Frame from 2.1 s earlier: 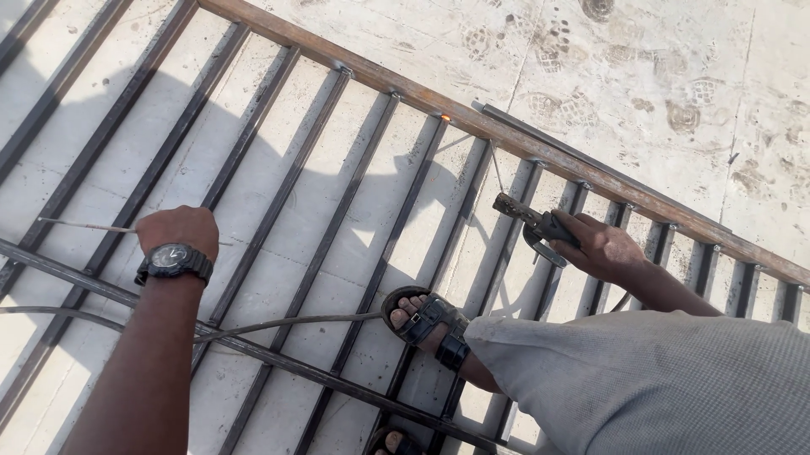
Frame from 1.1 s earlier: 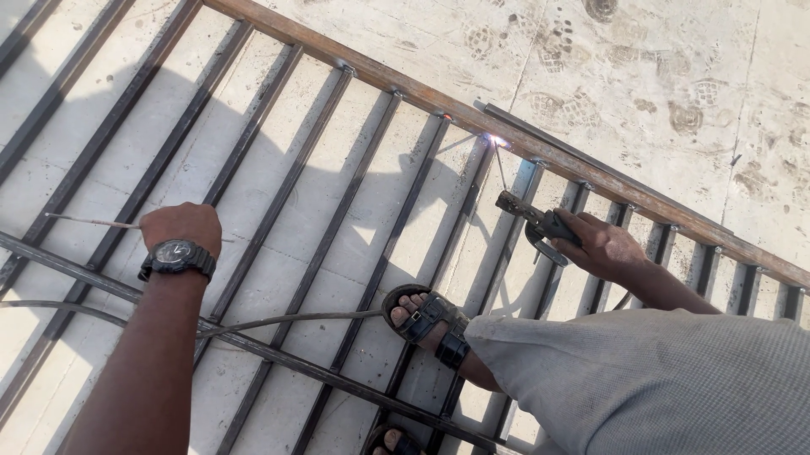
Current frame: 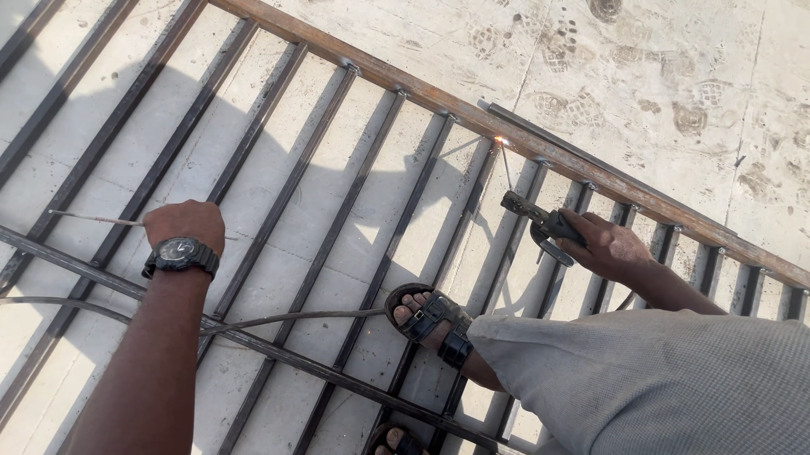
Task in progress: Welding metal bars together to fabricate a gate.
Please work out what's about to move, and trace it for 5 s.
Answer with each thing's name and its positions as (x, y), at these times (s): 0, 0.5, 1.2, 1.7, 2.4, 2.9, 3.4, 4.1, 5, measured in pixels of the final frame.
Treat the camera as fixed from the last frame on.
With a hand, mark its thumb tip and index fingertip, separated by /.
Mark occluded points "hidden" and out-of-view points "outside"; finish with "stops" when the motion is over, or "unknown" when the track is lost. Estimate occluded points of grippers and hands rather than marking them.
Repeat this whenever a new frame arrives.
welding electrode holder with clamped rod: (544, 221) (548, 217) (437, 185) (444, 165) (453, 138) (426, 180) (381, 101) (383, 124) (381, 127)
long thin spare welding rod: (143, 224) (150, 229) (153, 216) outside outside (256, 219) (168, 262) (168, 247) (159, 247)
left hand: (202, 225)/(201, 233) (205, 228)/(207, 234) (185, 196)/(184, 191) outside (205, 26)/(195, 12) (274, 211)/(270, 212) (193, 242)/(198, 246) (194, 233)/(196, 240) (197, 232)/(195, 237)
right hand: (561, 243)/(565, 212) (564, 239)/(569, 209) (457, 208)/(449, 169) unknown

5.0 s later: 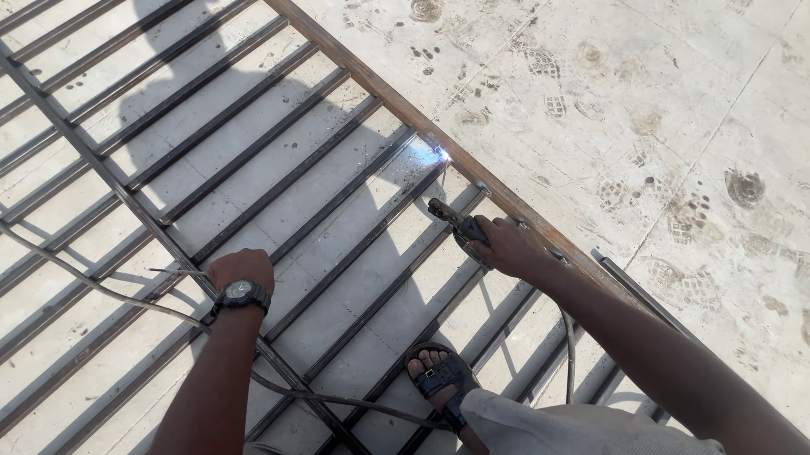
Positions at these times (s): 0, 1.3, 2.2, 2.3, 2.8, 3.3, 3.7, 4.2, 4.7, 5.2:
welding electrode holder with clamped rod: (462, 225) (466, 223) (470, 221) (465, 206) (424, 176) stops
long thin spare welding rod: (219, 276) (210, 284) (236, 291) (236, 293) (232, 291) (238, 287) (239, 283) (239, 280) stops
left hand: (256, 270)/(253, 272) (248, 272)/(249, 277) (263, 282)/(263, 286) (262, 280)/(264, 285) (263, 283)/(263, 287) (268, 282)/(266, 285) stops
right hand: (471, 244)/(475, 225) (474, 240)/(480, 225) (481, 239)/(484, 222) (475, 230)/(477, 209) (433, 194)/(436, 177) (432, 194)/(435, 179) (433, 192)/(437, 172) (433, 192)/(435, 174) stops

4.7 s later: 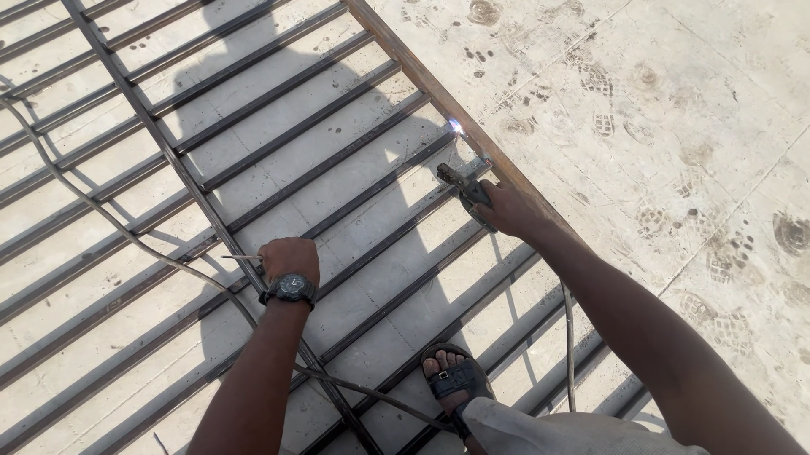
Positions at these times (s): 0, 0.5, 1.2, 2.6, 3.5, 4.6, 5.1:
welding electrode holder with clamped rod: (468, 188) (467, 190) (467, 189) (447, 258) (489, 231) (432, 174) (512, 137)
long thin spare welding rod: (276, 257) (277, 256) (269, 260) outside (244, 331) (222, 190) (179, 217)
left hand: (301, 261)/(297, 263) (301, 262)/(297, 263) (295, 261)/(292, 263) outside (272, 339)/(243, 327) (252, 176)/(257, 164) (216, 207)/(209, 208)
right hand: (476, 206)/(479, 191) (473, 207)/(478, 192) (474, 207)/(479, 190) (481, 286)/(467, 256) (519, 265)/(501, 218) (465, 193)/(443, 155) (523, 158)/(527, 120)

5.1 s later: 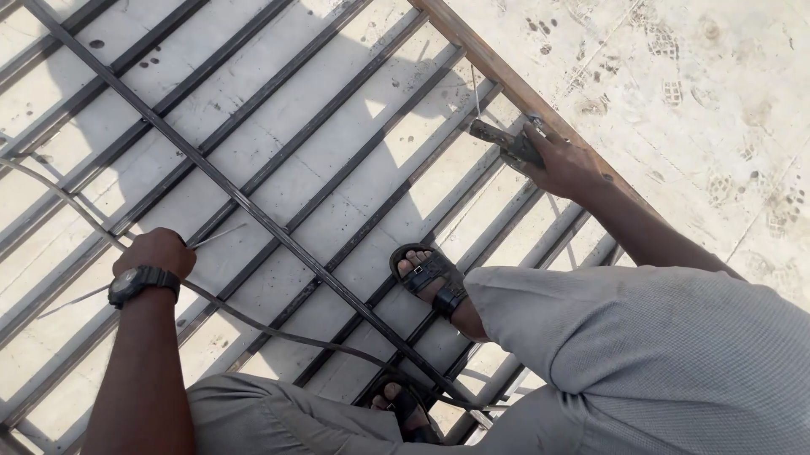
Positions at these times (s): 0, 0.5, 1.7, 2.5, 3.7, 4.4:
welding electrode holder with clamped rod: (513, 145) (510, 156) (515, 154) (521, 157) (527, 140) (490, 120)
long thin spare welding rod: (146, 269) (148, 241) (147, 250) (156, 245) (154, 252) (142, 264)
left hand: (186, 250)/(179, 251) (191, 230)/(192, 238) (193, 235)/(191, 244) (199, 232)/(198, 242) (198, 239)/(199, 249) (191, 248)/(192, 260)
right hand: (525, 170)/(529, 125) (517, 174)/(529, 142) (521, 174)/(533, 143) (528, 177)/(538, 141) (538, 160)/(550, 124) (498, 137)/(509, 104)

